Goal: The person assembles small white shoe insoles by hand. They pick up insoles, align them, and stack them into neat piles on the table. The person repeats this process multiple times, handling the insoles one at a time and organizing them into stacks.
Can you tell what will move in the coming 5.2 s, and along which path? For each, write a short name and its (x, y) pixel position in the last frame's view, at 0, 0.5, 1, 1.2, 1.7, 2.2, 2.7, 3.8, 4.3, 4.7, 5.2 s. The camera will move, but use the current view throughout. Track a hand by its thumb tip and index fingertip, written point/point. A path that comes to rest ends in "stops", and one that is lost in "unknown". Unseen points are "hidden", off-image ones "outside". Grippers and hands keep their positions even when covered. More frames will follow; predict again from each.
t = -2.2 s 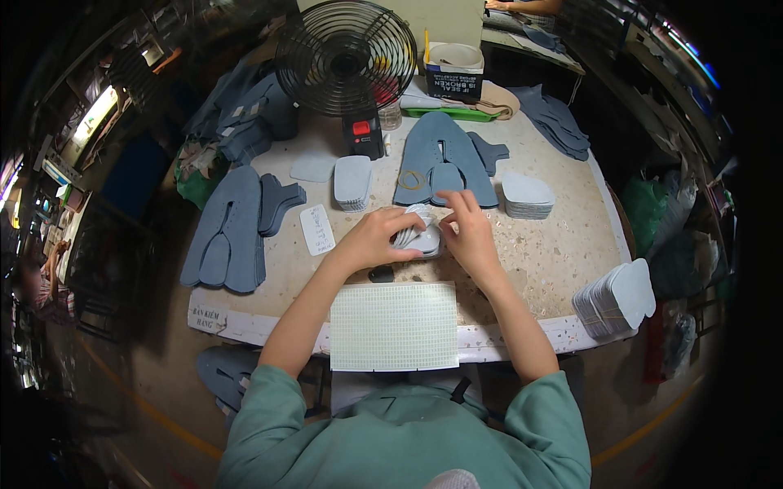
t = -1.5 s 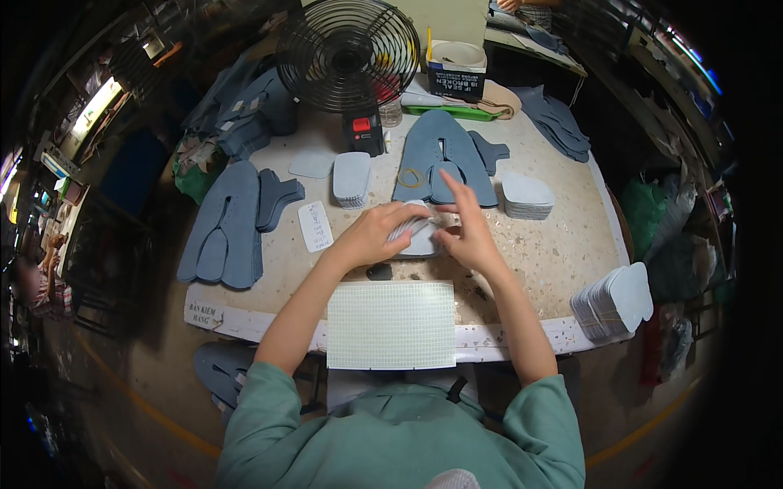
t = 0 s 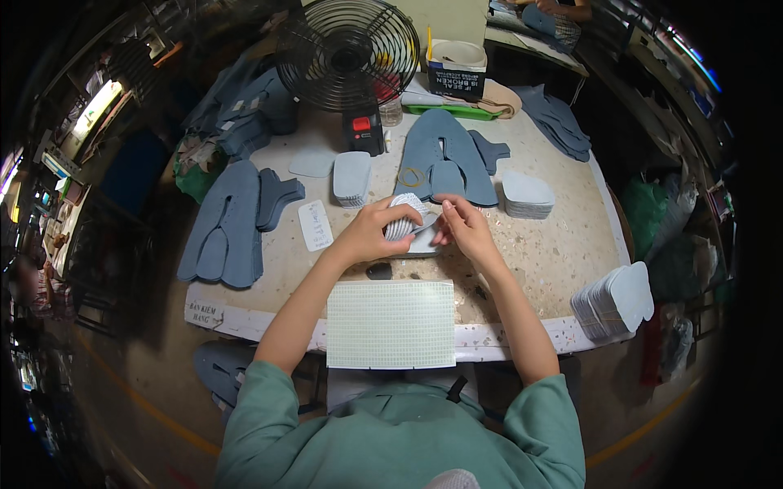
pale green sticker sheet: (391, 324) (392, 324) (403, 298) (397, 279) (394, 281) (391, 281) (393, 282) (391, 320) stops
stack of small white insoles: (406, 220) (478, 219) (498, 240) stops
left hand: (412, 244)/(419, 219) (413, 287)/(414, 266) (411, 262)/(408, 256) (406, 239)/(404, 235) (409, 241)/(406, 237) (408, 242)/(407, 240) (409, 244)/(408, 242) (417, 258)/(421, 233) (416, 259)/(419, 226) (416, 259)/(418, 227) (416, 253)/(418, 227)
right hand: (439, 211)/(436, 199) (490, 213)/(486, 202) (448, 256)/(445, 239) (441, 247)/(440, 233) (434, 235)/(434, 225) (431, 234)/(430, 224) (426, 242)/(417, 206) (441, 224)/(439, 204) (435, 235)/(439, 232) (435, 236)/(437, 233) (439, 231)/(442, 230)

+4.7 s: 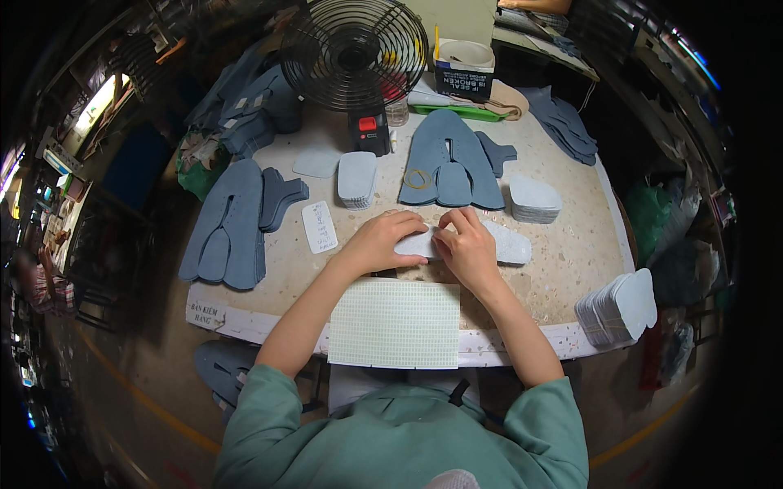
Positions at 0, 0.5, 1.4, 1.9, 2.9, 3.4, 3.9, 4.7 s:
stack of small white insoles: (420, 242) (421, 241) (420, 237) (420, 235) (420, 233) (419, 229) (420, 231) (410, 220)
left hand: (421, 262)/(423, 230) (421, 256)/(424, 230) (423, 261)/(423, 231) (421, 252)/(427, 226) (420, 252)/(431, 228) (420, 255)/(427, 228) (421, 257)/(426, 233) (410, 243)/(417, 222)
right hand: (440, 240)/(442, 237) (445, 234)/(448, 233) (442, 242)/(440, 236) (441, 243)/(434, 201) (442, 240)/(440, 192) (441, 241)/(441, 194) (459, 230)/(460, 176) (446, 220)/(437, 211)

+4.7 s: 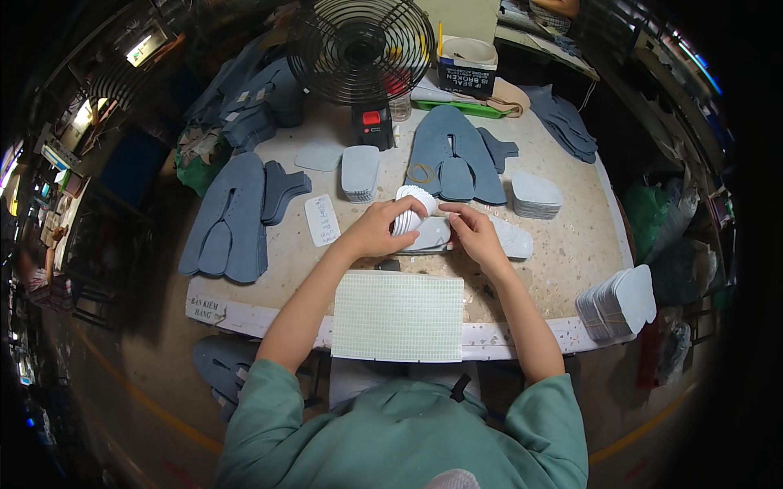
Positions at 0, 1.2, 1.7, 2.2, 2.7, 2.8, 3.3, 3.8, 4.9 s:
pale green sticker sheet: (398, 317) (398, 317) (398, 317) (398, 317) (398, 317) (398, 317) (398, 317) (398, 317) (404, 296)
stack of small white insoles: (414, 214) (414, 216) (418, 218) (394, 190) (425, 220) (421, 219) (422, 218) (414, 210) (515, 233)
single small white insole: (428, 232) (428, 230) (432, 231) (427, 224) (452, 179) stops
left hand: (413, 237)/(420, 215) (420, 232)/(424, 211) (425, 248)/(425, 225) (400, 209)/(406, 198) (433, 258)/(432, 227) (430, 257)/(429, 227) (425, 246)/(429, 222) (417, 236)/(426, 208) (408, 262)/(402, 255)
right hand: (449, 214)/(440, 206) (451, 218)/(447, 204) (451, 219)/(448, 202) (451, 213)/(452, 191) (454, 229)/(447, 176) (447, 232)/(433, 178) (448, 232)/(444, 174) (460, 202)/(454, 188) (453, 232)/(449, 220)

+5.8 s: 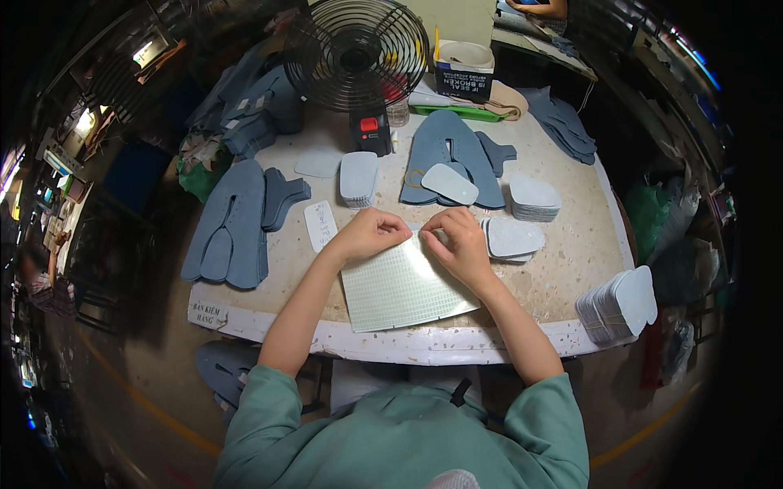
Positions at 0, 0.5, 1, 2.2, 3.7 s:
pale green sticker sheet: (407, 280) (404, 281) (394, 292) (403, 289) (408, 312)
stack of small white insoles: (415, 229) (415, 229) (415, 229) (415, 229) (429, 237)
left hand: (408, 238)/(408, 239) (408, 239)/(407, 240) (405, 262)/(406, 256) (406, 248)/(407, 250) (416, 251)/(427, 228)
right hand: (426, 236)/(429, 231) (425, 235)/(428, 230) (419, 246)/(419, 241) (421, 246)/(418, 219) (448, 232)/(447, 227)

